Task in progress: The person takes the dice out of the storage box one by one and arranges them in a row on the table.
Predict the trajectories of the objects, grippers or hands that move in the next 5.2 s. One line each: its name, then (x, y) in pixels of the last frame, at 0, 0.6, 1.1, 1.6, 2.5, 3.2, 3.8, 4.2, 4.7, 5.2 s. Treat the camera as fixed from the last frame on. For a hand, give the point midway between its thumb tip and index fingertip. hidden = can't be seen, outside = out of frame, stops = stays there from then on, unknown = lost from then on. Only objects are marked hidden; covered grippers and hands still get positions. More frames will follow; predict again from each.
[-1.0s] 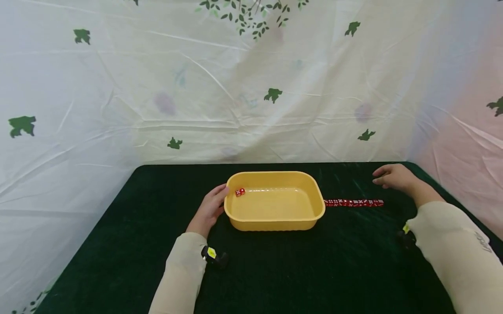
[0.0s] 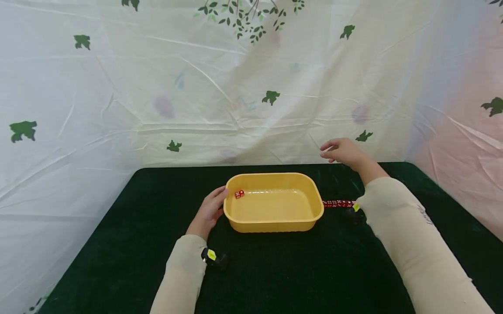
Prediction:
right hand: (321, 152) (282, 158) (260, 170) (247, 183) (241, 191) (241, 192) (240, 192) (240, 194) (239, 197) (239, 192)

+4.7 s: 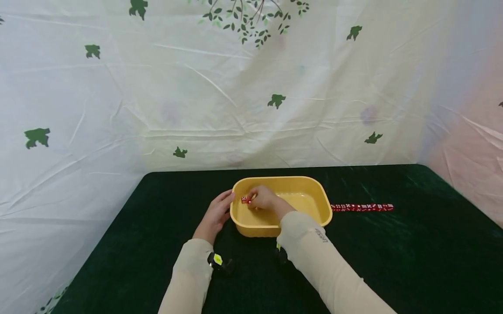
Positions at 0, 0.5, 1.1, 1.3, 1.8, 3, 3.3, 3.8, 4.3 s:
red die with white pips: (248, 201) (248, 198) (262, 182) (271, 176) (302, 169) (374, 185) (388, 193) (396, 203) (396, 208)
right hand: (248, 204) (249, 199) (262, 184) (270, 178) (300, 171) (372, 185) (386, 192) (395, 202) (395, 205)

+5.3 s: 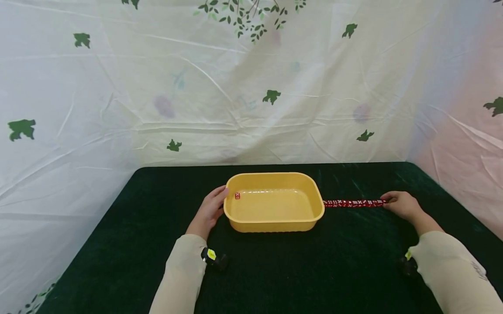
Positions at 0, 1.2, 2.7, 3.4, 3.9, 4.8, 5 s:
right hand: (383, 202) (382, 178) (295, 158) (257, 173) (242, 184) (236, 196) (236, 197)

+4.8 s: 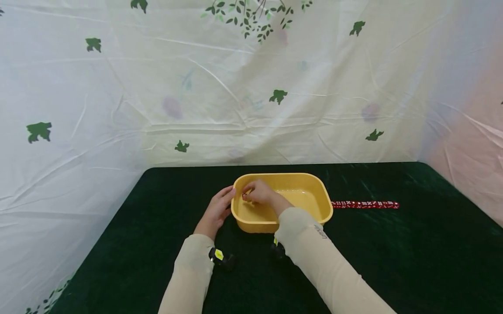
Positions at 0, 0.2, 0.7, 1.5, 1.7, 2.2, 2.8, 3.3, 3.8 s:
red die with white pips: (244, 196) (245, 197) (245, 198) (245, 200) (245, 199) (254, 191) (272, 178) (304, 168) (340, 165)
right hand: (243, 196) (243, 197) (245, 202) (245, 203) (245, 203) (254, 193) (271, 180) (303, 170) (338, 168)

